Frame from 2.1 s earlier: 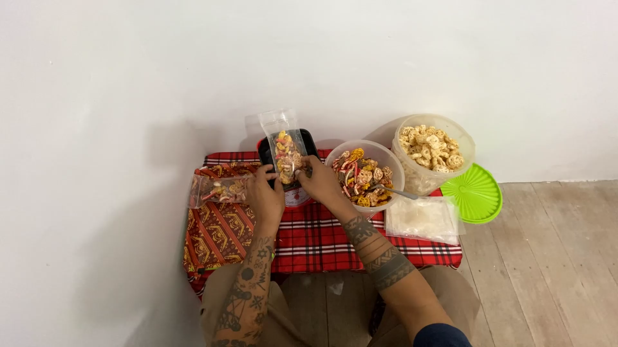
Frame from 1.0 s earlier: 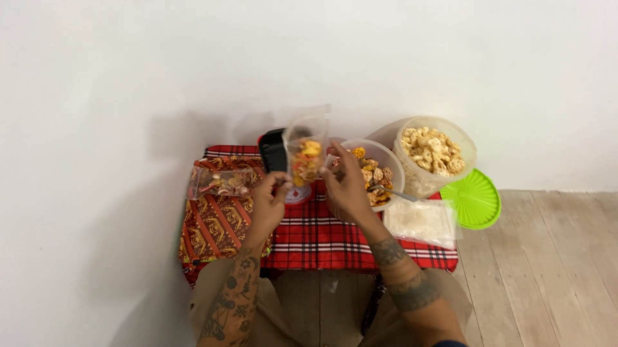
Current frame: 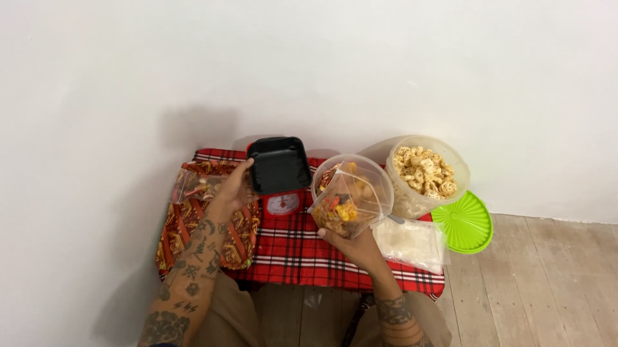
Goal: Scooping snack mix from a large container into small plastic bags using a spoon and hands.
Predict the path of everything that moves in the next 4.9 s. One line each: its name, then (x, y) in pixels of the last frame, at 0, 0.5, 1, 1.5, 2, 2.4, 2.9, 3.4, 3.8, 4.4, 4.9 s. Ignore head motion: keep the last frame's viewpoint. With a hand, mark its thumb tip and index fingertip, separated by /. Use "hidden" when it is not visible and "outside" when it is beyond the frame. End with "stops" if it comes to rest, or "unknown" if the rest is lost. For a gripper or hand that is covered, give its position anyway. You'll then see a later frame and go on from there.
small clear plastic bag of snack mix: (345, 204) (337, 206) (306, 218) (288, 212) (292, 216) (293, 215) (291, 215) (301, 211) stops
metal spoon: (394, 218) (394, 218) (394, 218) (394, 218) (394, 218) (380, 215) (371, 208) (350, 192) (348, 195) (341, 192) (347, 192)
left hand: (252, 155)/(257, 167) (256, 153)/(256, 169) (332, 250)/(292, 185) (309, 218)/(278, 185) (312, 222)/(285, 187) (313, 221)/(285, 187) (312, 221)/(284, 187) (323, 222)/(297, 186) stops
right hand: (318, 237)/(332, 205) (315, 237)/(327, 208) (297, 240)/(303, 211) (316, 260)/(314, 219) (391, 217)/(406, 204) (378, 228)/(388, 211) (380, 213)/(382, 208) (357, 186)/(362, 180) (357, 191)/(357, 187) (351, 192)/(349, 191) (360, 187)/(358, 189)

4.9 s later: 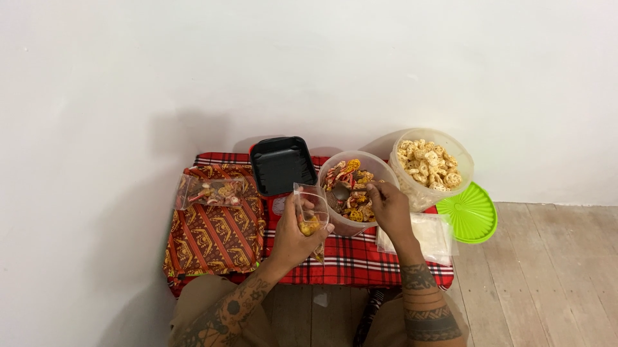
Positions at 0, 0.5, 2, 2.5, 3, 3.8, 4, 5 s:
small clear plastic bag of snack mix: (311, 217) (309, 214) (293, 212) (313, 233) (313, 232) (313, 228) (313, 229) (315, 239)
metal spoon: (354, 191) (354, 192) (368, 182) (358, 183) (360, 179) (328, 219) (325, 215) (334, 225)
left hand: (332, 228)/(302, 189) (328, 222)/(297, 186) (310, 212)/(289, 177) (325, 245)/(314, 209) (321, 243)/(311, 207) (324, 242)/(309, 215) (324, 241)/(308, 212) (304, 256)/(303, 226)
right hand: (368, 186)/(365, 187) (362, 190)/(359, 193) (399, 176)/(388, 180) (364, 178)/(366, 180) (385, 173)/(376, 174) (335, 213)/(329, 210) (340, 213)/(333, 211) (335, 222)/(330, 222)

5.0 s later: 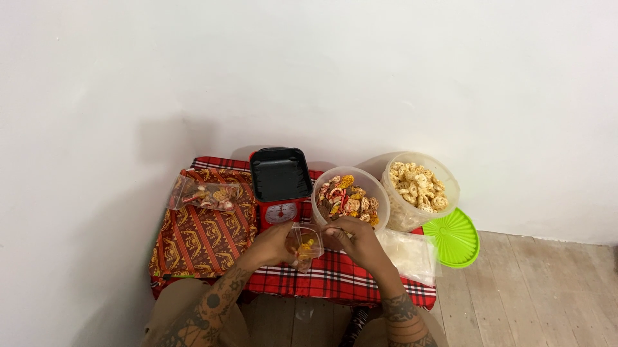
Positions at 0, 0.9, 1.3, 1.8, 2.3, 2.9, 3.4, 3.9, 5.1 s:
metal spoon: (328, 231) hidden hidden hidden hidden hidden hidden hidden (337, 219)
left hand: (294, 263)/(295, 234) (299, 252)/(303, 238) (301, 254)/(305, 237) (298, 251)/(302, 235) (299, 255)/(301, 242) (301, 254)/(300, 245) (299, 253)/(301, 242) stops
right hand: (328, 230)/(322, 230) (322, 238)/(318, 238) (320, 240)/(315, 240) (329, 231)/(324, 231) (321, 236)/(319, 236) (323, 233)/(324, 236) (320, 239)/(318, 237) (315, 241)/(311, 243) (369, 210)/(363, 213)

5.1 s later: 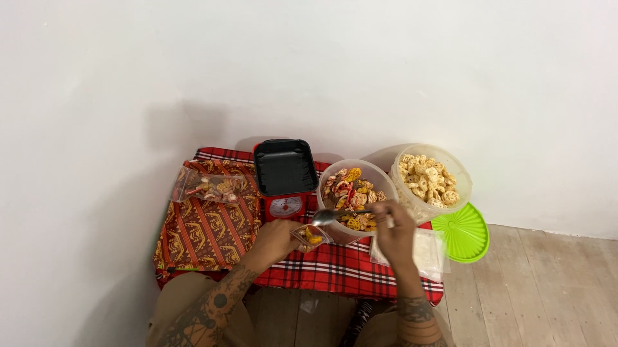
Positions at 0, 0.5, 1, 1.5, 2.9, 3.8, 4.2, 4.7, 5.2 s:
small clear plastic bag of snack mix: (310, 237) (307, 235) (304, 235) (287, 190) (282, 159) (282, 159) (282, 159) (282, 159) (281, 154)
metal spoon: (343, 213) (368, 216) (366, 215) (376, 219) stops
left hand: (300, 245)/(304, 233) (297, 240)/(303, 229) (294, 240)/(300, 225) (274, 192)/(277, 178) (253, 184)/(257, 181) (263, 241)/(260, 230) (271, 237)/(269, 227) (266, 194)/(264, 186) (268, 176)/(263, 159)
right hand: (376, 206)/(369, 208) (381, 218)/(379, 215) (383, 206)/(379, 203) (278, 214)/(290, 196) (337, 195)/(331, 190) (382, 239)/(379, 234) (372, 236)/(369, 232) (341, 216)/(341, 212) (300, 178)/(306, 165)

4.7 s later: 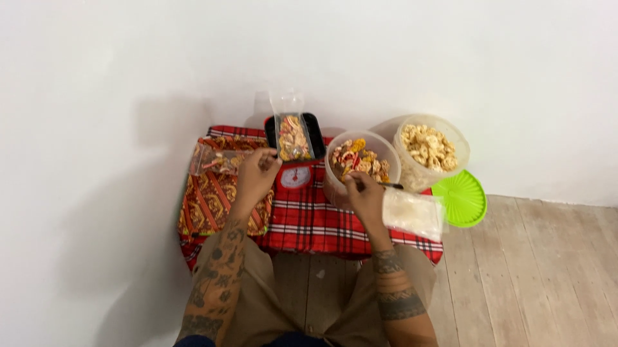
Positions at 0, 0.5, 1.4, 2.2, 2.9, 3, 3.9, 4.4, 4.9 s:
small clear plastic bag of snack mix: (292, 131) (289, 125) (301, 120) (291, 146) (274, 152) (273, 152) (293, 160) (296, 163) (299, 164)
metal spoon: (386, 184) (386, 184) (386, 184) (386, 184) (386, 184) (386, 184) (368, 175) (353, 165) (341, 165)
left hand: (278, 160)/(276, 154) (279, 144)/(273, 129) (280, 137)/(278, 126) (306, 165)/(295, 138) (304, 156)/(260, 133) (298, 152)/(262, 134) (312, 165)/(287, 138) (314, 167)/(289, 141) (317, 168)/(293, 144)
right hand: (346, 178)/(346, 175) (308, 146)/(312, 135) (322, 128)/(319, 119) (318, 150)/(312, 145) (298, 177)/(295, 172) (301, 174)/(298, 170) (378, 169)/(384, 168) (356, 168)/(354, 166) (345, 167)/(341, 165)

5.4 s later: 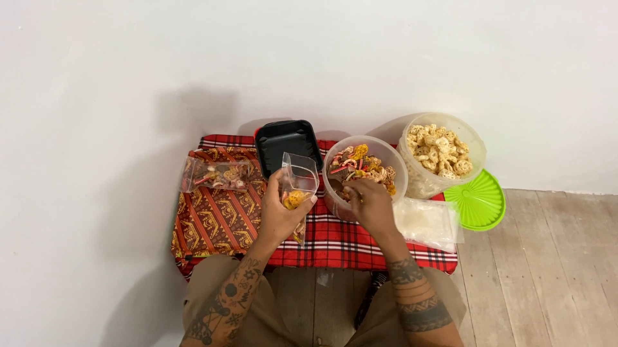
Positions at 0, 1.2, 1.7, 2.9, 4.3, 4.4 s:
small clear plastic bag of snack mix: (298, 192) (301, 194) (302, 194) (306, 196) (312, 209) (312, 209)
metal spoon: (342, 185) (359, 176) (359, 183) (354, 182) (368, 174) (359, 182)
left hand: (315, 200)/(289, 170) (321, 203)/(293, 171) (320, 204)/(294, 171) (323, 207)/(299, 171) (325, 220)/(308, 180) (326, 220)/(309, 180)
right hand: (345, 188)/(342, 186) (364, 174)/(362, 174) (368, 175)/(367, 178) (368, 172)/(363, 175) (398, 165)/(392, 170) (386, 170)/(380, 173)

